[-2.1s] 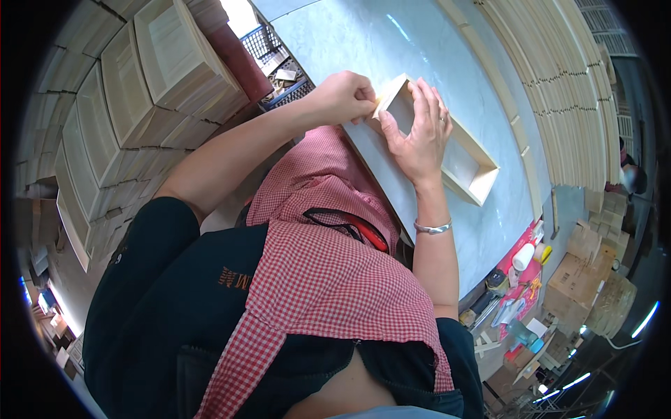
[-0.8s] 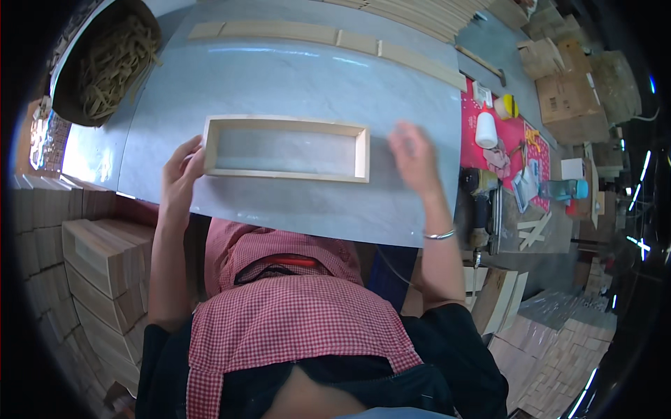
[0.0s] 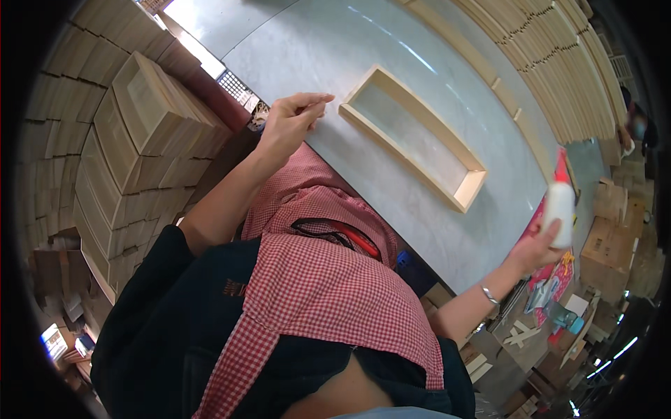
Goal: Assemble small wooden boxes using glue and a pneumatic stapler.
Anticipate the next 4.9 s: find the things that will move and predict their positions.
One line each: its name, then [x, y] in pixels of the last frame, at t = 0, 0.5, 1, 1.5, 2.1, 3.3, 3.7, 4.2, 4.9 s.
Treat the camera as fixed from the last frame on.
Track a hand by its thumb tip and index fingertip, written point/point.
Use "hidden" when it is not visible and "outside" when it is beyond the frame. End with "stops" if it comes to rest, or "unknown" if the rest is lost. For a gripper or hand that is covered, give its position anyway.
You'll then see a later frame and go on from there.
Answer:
white glue bottle with red nozzle: [559, 209] [417, 143] [421, 128] [433, 109] [475, 154] [496, 250] [462, 217] [413, 155] [468, 235]
left hand: [322, 107]/[330, 101] [313, 86]/[322, 75] [308, 87]/[319, 77] [309, 84]/[320, 77] [305, 83]/[314, 71] [297, 83]/[307, 80] [305, 84]/[312, 79] [311, 81]/[315, 72] [311, 83]/[311, 73]
right hand: [554, 218]/[559, 217] [418, 150]/[446, 131] [420, 130]/[448, 118] [429, 108]/[461, 106] [476, 152]/[499, 153] [500, 253]/[517, 255] [472, 227]/[488, 218] [408, 161]/[442, 149] [470, 238]/[494, 234]

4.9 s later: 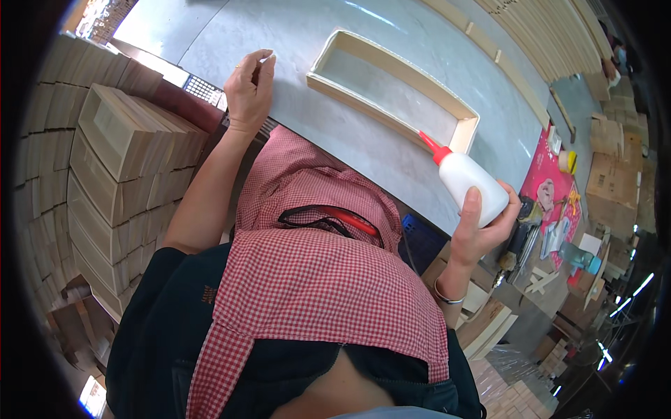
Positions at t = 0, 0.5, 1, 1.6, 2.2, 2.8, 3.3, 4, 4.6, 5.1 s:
white glue bottle with red nozzle: [471, 186] [495, 215] [543, 179] hidden hidden [547, 175] stops
thin rectangular wooden panel: hidden hidden hidden hidden hidden [469, 350] [435, 99] [387, 82] [387, 85] [400, 94]
left hand: [272, 62]/[270, 53] [271, 62]/[267, 55] [257, 67]/[257, 58] [243, 55]/[244, 47] [251, 49]/[250, 45] [248, 57]/[249, 46] [290, 83]/[294, 66] [317, 81]/[312, 76] [313, 83]/[309, 74] [308, 81]/[303, 74]
right hand: [474, 190]/[498, 181] [500, 218]/[517, 216] [545, 182]/[551, 195] [545, 263]/[542, 268] [450, 306]/[437, 317] [462, 328]/[458, 333] [465, 179]/[490, 123] [440, 138]/[438, 84] [430, 137]/[432, 83] [469, 175]/[471, 173]

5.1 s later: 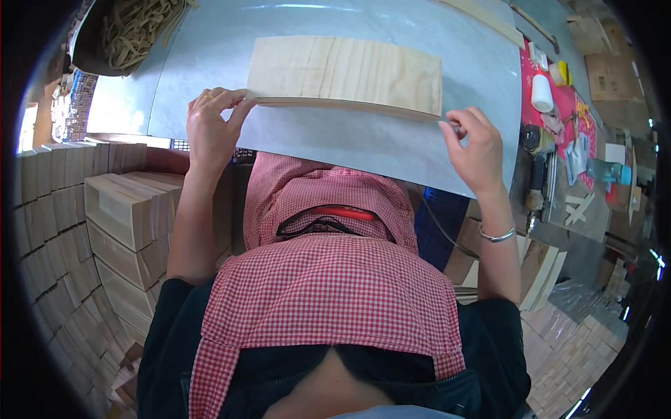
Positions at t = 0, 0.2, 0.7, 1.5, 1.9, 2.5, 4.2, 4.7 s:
rectangular wooden box frame: [344, 104] [341, 106] [335, 105] [321, 110] [329, 105] [281, 99] [321, 85] [317, 96]
thin rectangular wooden panel: [344, 73] [345, 75] [348, 74] [340, 76] [343, 74] [337, 70] [337, 59] [336, 62]
yellow pneumatic stapler: [537, 162] [537, 162] [537, 162] [537, 162] [537, 162] [537, 162] [539, 157] [560, 157]
left hand: [252, 102]/[245, 97] [250, 103]/[244, 98] [237, 101]/[240, 90] [240, 66]/[249, 58] [237, 69]/[243, 58] [397, 101]/[402, 69] [419, 88]/[421, 50] [426, 89]/[422, 56]
right hand: [450, 125]/[450, 122] [442, 124]/[444, 125] [444, 104]/[441, 104] [426, 78]/[426, 81] [435, 97]/[434, 104] [439, 121]/[438, 118] [532, 178]/[549, 173] [551, 168]/[553, 166]

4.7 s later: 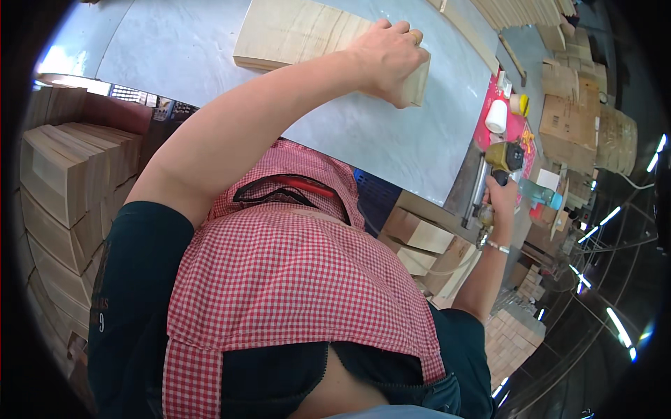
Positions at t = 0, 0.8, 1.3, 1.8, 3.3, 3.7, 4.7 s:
rectangular wooden box frame: [294, 65] [302, 70] [365, 91] [357, 88] [352, 61] [359, 64] [307, 25]
thin rectangular wooden panel: [325, 37] [332, 43] [364, 60] [358, 51] [410, 56] [412, 59] [337, 8]
yellow pneumatic stapler: [499, 173] [484, 147] [488, 142] [479, 133] [464, 120] [471, 132] [471, 137]
left hand: [405, 89]/[412, 58] [406, 90]/[416, 61] [347, 78]/[364, 24] [318, 71]/[323, 29] [350, 74]/[366, 25] [354, 78]/[374, 24] [338, 128]/[336, 85]
right hand: [490, 181]/[491, 179] [466, 153]/[471, 156] [468, 153]/[475, 153] [460, 147]/[470, 140] [438, 145]/[449, 139] [434, 150]/[444, 147] [449, 157]/[465, 147]

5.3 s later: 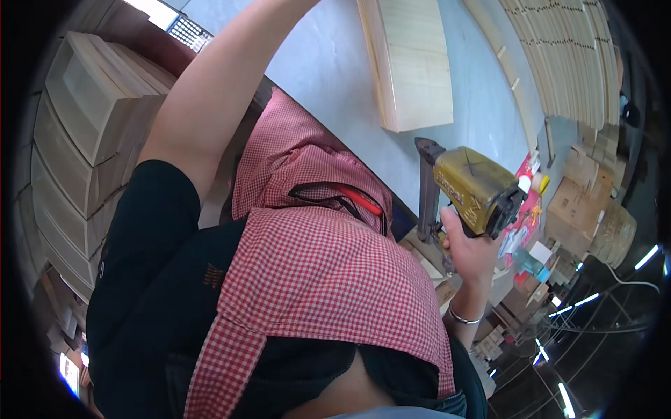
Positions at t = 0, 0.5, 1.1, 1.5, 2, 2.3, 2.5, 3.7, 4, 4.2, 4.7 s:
rectangular wooden box frame: [383, 68] [382, 71] [374, 77] [375, 80] [377, 81] [384, 105] [415, 100] [388, 106] [409, 111] [413, 112] [419, 114]
thin rectangular wooden panel: [417, 58] [419, 65] [413, 72] [413, 74] [415, 77] [421, 81] [414, 59] [399, 74] [421, 82] [427, 83] [432, 82]
yellow pneumatic stapler: [471, 194] [466, 192] [479, 188] [484, 181] [489, 195] [478, 210] [493, 209] [489, 183] [491, 171] stops
left hand: outside outside outside outside outside [390, 83]/[464, 72] [431, 97]/[455, 62] [361, 95]/[369, 47] [393, 94]/[397, 51] [400, 93]/[403, 51] [400, 100]/[409, 49]
right hand: [446, 213]/[467, 195] [438, 207]/[457, 189] [452, 210]/[472, 190] [457, 203]/[473, 189] [461, 212]/[472, 209] [461, 221]/[471, 215] [473, 219]/[481, 215] [468, 194]/[476, 192] [468, 186]/[478, 180] [469, 181]/[478, 175] [470, 178]/[473, 183]

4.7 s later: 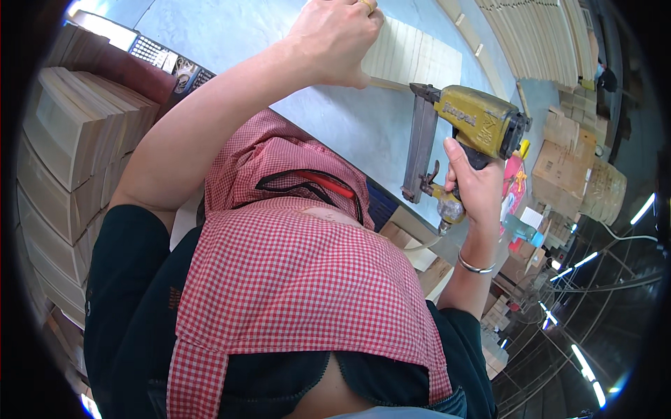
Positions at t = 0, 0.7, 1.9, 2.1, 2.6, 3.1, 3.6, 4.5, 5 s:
rectangular wooden box frame: [385, 84] [352, 44] [383, 88] [389, 73] [276, 3] [287, 2] hidden hidden hidden
thin rectangular wooden panel: [393, 50] [408, 48] [403, 60] [394, 41] [277, 7] [290, 0] hidden hidden hidden
yellow pneumatic stapler: [472, 128] [462, 122] [496, 155] [498, 184] [481, 204] hidden hidden hidden hidden
left hand: [363, 73]/[366, 22] [344, 77]/outside [327, 71]/[343, 0] [323, 72]/[306, 3] [205, 75]/[229, 100] [235, 36]/[230, 37] [77, 363]/[69, 353] [105, 338]/[102, 327] unknown
right hand: [449, 141]/[453, 146] [433, 156]/[444, 138] [474, 169]/[485, 162] [481, 201]/[490, 195] [473, 211]/[484, 211] [475, 149]/[480, 144] [430, 69]/[433, 60] [395, 79]/[402, 67] [494, 92]/[500, 83]

